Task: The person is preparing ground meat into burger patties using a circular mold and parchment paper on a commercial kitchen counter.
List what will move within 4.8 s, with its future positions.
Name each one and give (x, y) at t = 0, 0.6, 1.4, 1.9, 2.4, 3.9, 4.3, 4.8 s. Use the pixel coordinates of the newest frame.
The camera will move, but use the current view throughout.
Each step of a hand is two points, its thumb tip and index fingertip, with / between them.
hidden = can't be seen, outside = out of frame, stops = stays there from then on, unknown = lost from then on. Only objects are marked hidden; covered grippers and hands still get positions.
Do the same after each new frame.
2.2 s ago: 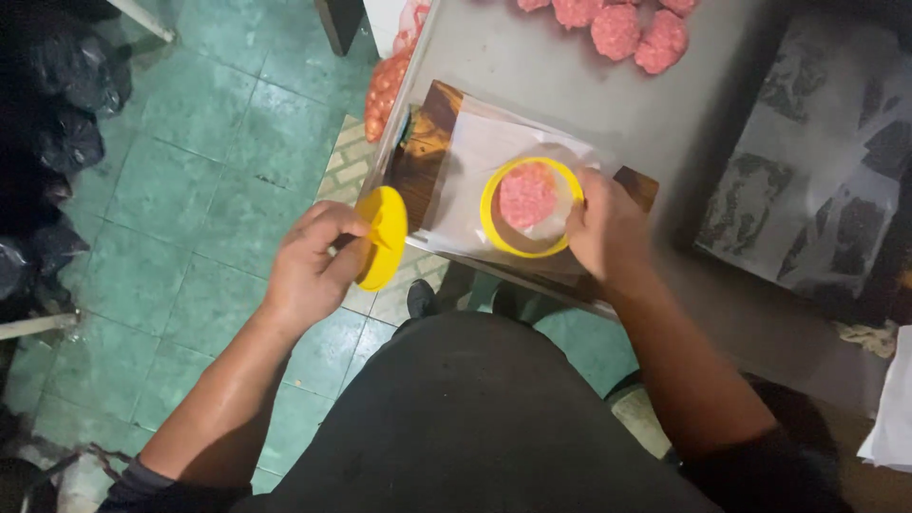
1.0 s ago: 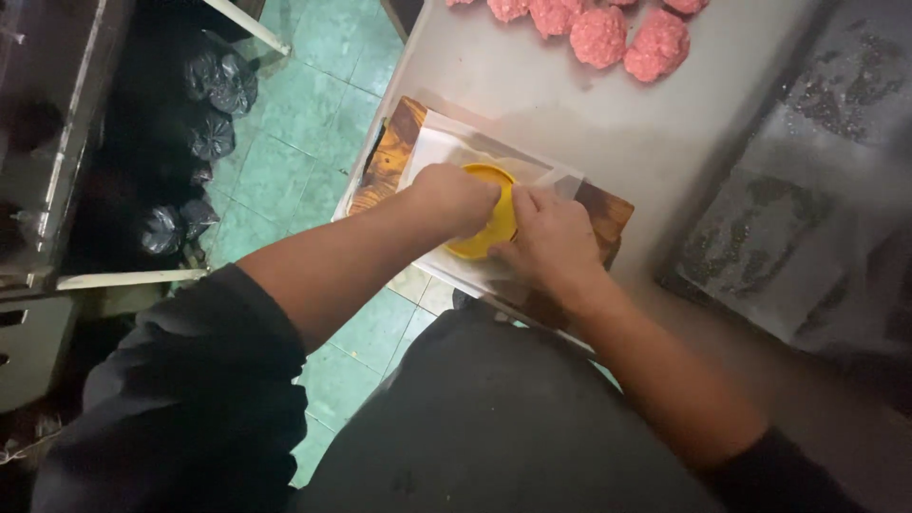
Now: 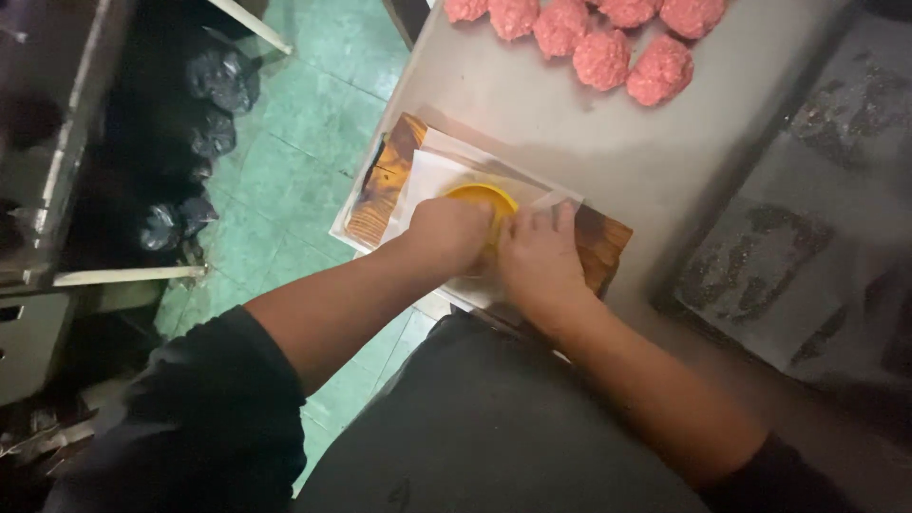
yellow ring mold: (477, 229) (480, 228) (557, 164) (607, 146) stops
left hand: (481, 227)/(474, 228) (486, 230)/(481, 235) (484, 245)/(455, 210) (483, 260)/(470, 222) (474, 240)/(468, 226) (497, 233)/(482, 224) (498, 237)/(487, 220) (481, 248)/(464, 226)
right hand: (512, 248)/(513, 221) (503, 255)/(517, 215) (580, 233)/(590, 215) (546, 253)/(540, 234) (526, 307)/(529, 275) (531, 309)/(536, 282) stops

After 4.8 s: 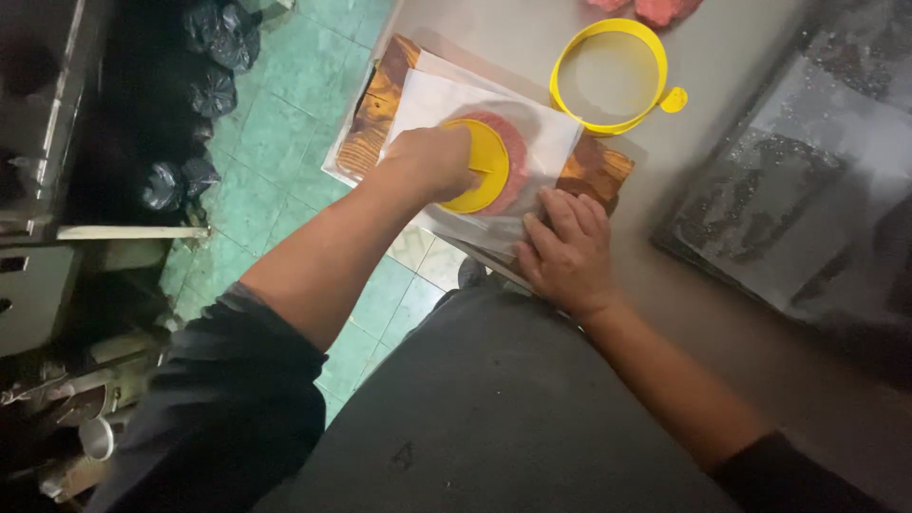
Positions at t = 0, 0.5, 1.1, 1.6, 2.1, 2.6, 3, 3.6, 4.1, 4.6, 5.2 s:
yellow press disc: (465, 165) (458, 156) (487, 154) (466, 170) (350, 217) (364, 220) (568, 41) (604, 2) stops
ground meat portion: (482, 164) (482, 164) (482, 164) (482, 164) (482, 164) (482, 164) (482, 164) (482, 164) (485, 161) (284, 159) (214, 168)
parchment paper sheet: (480, 160) (480, 160) (480, 160) (480, 160) (457, 155) (419, 136) (592, 27) (621, 2) stops
parchment paper sheet: hidden hidden hidden hidden hidden (471, 157) (471, 157) (471, 157) (469, 154) (294, 156) (455, 143)
left hand: (473, 186)/(456, 164) (462, 169)/(449, 151) (472, 174)/(470, 168) (452, 184)/(453, 165) (348, 224)/(339, 209) (349, 225)/(347, 206) (540, 62)/(546, 33) (395, 118)/(387, 103) (316, 204)/(314, 185) (241, 123)/(347, 106) (88, 156)/(214, 117)
right hand: (521, 245)/(528, 218) (522, 243)/(530, 215) (515, 241)/(528, 216) (531, 218)/(543, 198) (523, 120)/(518, 97) (460, 172)/(455, 159) outside (553, 157)/(570, 131) (546, 153)/(561, 151) (302, 138)/(307, 140) (529, 132)/(539, 129)

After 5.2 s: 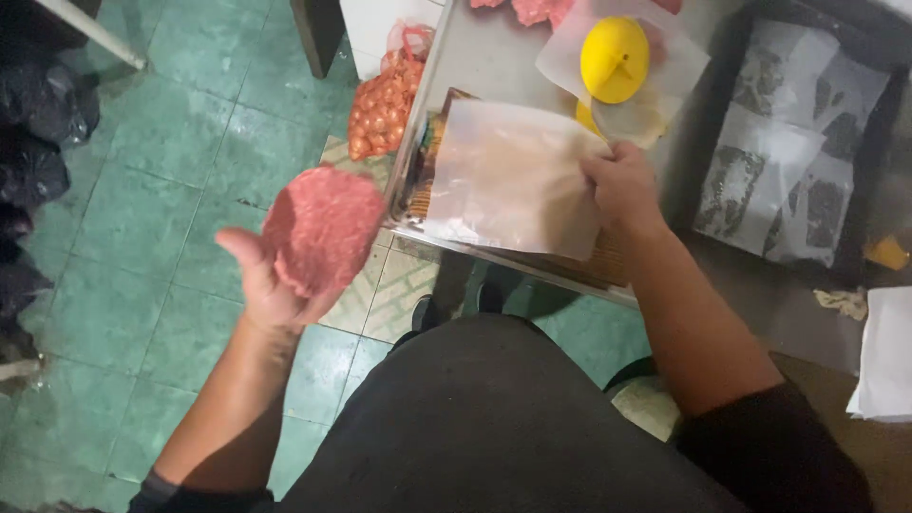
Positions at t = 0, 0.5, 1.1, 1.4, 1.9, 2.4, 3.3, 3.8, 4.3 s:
ground meat portion: (323, 231) (414, 214) (775, 141) (779, 63) (783, 53) (771, 53) (765, 58) stops
ground meat portion: hidden hidden outside outside outside outside outside (548, 183) hidden
left hand: (213, 233)/(330, 174) (393, 217)/(392, 261) (797, 81)/(782, 109) outside/(785, 28) (847, 1)/(797, 5) (749, 156)/(744, 126) outside (565, 182)/(569, 155) (563, 206)/(570, 151)
right hand: (586, 160)/(590, 157) (594, 194)/(599, 166) (813, 123)/(784, 118) (807, 43)/(790, 45) (786, 26)/(767, 38) (798, 47)/(789, 51) (865, 158)/(864, 128) (642, 291)/(639, 255) (643, 249)/(645, 219)

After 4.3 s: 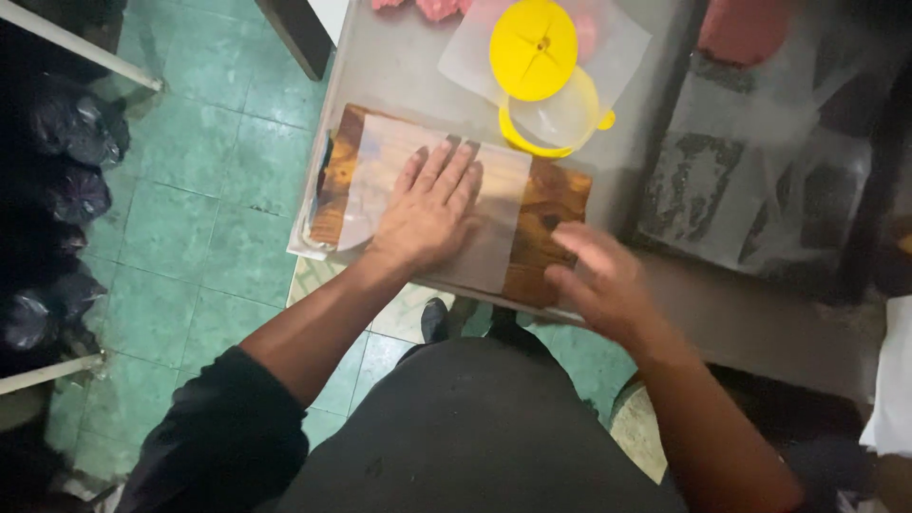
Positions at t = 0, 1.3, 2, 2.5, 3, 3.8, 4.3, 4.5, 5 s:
yellow press disc: (533, 50) (192, 230) (314, 281) (303, 302) (428, 193) (428, 202) (431, 195) (428, 192) (424, 187)
yellow ring mold: (549, 111) hidden (545, 102) (441, 190) (434, 198) (427, 205) stops
parchment paper sheet: (546, 54) (400, 113) (436, 200) stops
left hand: (475, 224)/(476, 163) (187, 242)/(175, 234) (310, 293)/(301, 279) (302, 314)/(289, 304) (431, 212)/(426, 183) (434, 212)/(427, 211) (431, 222)/(422, 199) (430, 215)/(424, 210) (434, 209)/(433, 210)
right hand: (552, 274)/(558, 237) (497, 135)/(492, 107) (567, 154)/(578, 119) (479, 232)/(484, 205) (454, 241)/(463, 153) (451, 238)/(458, 157) (456, 225)/(455, 186) (460, 219)/(448, 178) (462, 221)/(453, 171)

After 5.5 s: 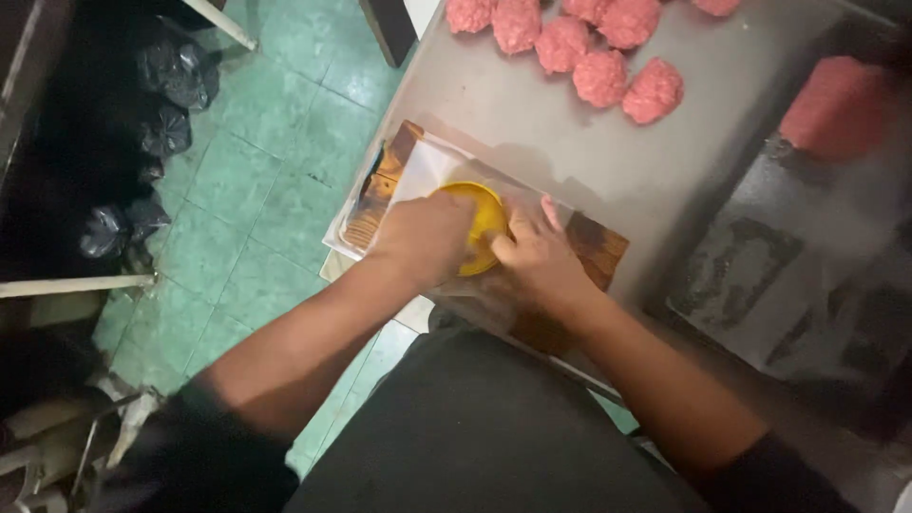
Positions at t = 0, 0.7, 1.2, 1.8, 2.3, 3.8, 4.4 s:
yellow press disc: (467, 228) (466, 231) (464, 234) (464, 239) (467, 237) (461, 249) (452, 244)
yellow ring mold: (467, 229) (638, 170) stops
left hand: (466, 244)/(451, 222) (473, 253)/(459, 226) (464, 257)/(456, 234) (463, 242)/(457, 230) (470, 253)/(455, 230) (476, 261)/(455, 239) (464, 255)/(440, 235)
right hand: (488, 269)/(491, 226) (632, 226)/(653, 202) (546, 239)/(554, 203) (544, 227)/(563, 222) stops

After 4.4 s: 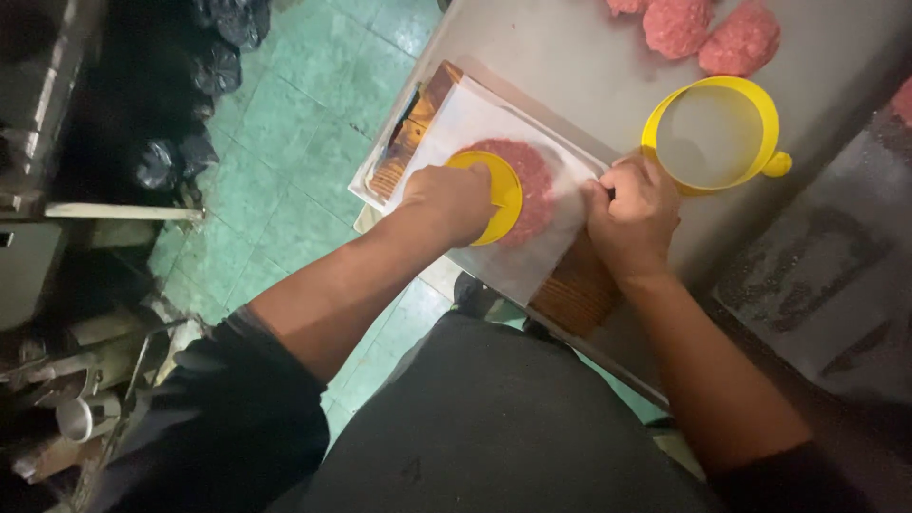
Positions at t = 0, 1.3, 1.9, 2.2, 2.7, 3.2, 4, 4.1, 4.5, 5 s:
yellow press disc: (479, 198) (480, 209) (401, 235) (570, 126) (677, 52) stops
ground meat portion: (503, 190) (503, 190) (503, 190) (503, 190) (503, 190) (503, 190) (494, 185) (452, 194) (350, 207) (317, 198)
parchment paper sheet: (494, 190) (495, 193) (434, 199) (591, 119) (699, 61) stops
parchment paper sheet: hidden hidden hidden (489, 203) (489, 203) (489, 203) (486, 187) (457, 191) (358, 224) (375, 224)
left hand: (490, 211)/(468, 187) (476, 216)/(479, 207) (394, 240)/(395, 208) (568, 140)/(558, 96) (636, 41)/(621, 9) (343, 229)/(339, 210) (357, 242)/(377, 205) (367, 214)/(405, 174) (218, 179)/(343, 169) (167, 185)/(303, 158)
right hand: (587, 183)/(608, 186) (581, 186)/(599, 187) (447, 196)/(446, 179) (758, 96)/(778, 71) (632, 190)/(644, 174) (588, 183)/(589, 169) (550, 187)/(556, 184) (503, 180)/(499, 174) (344, 171)/(343, 165) (409, 173)/(413, 153)

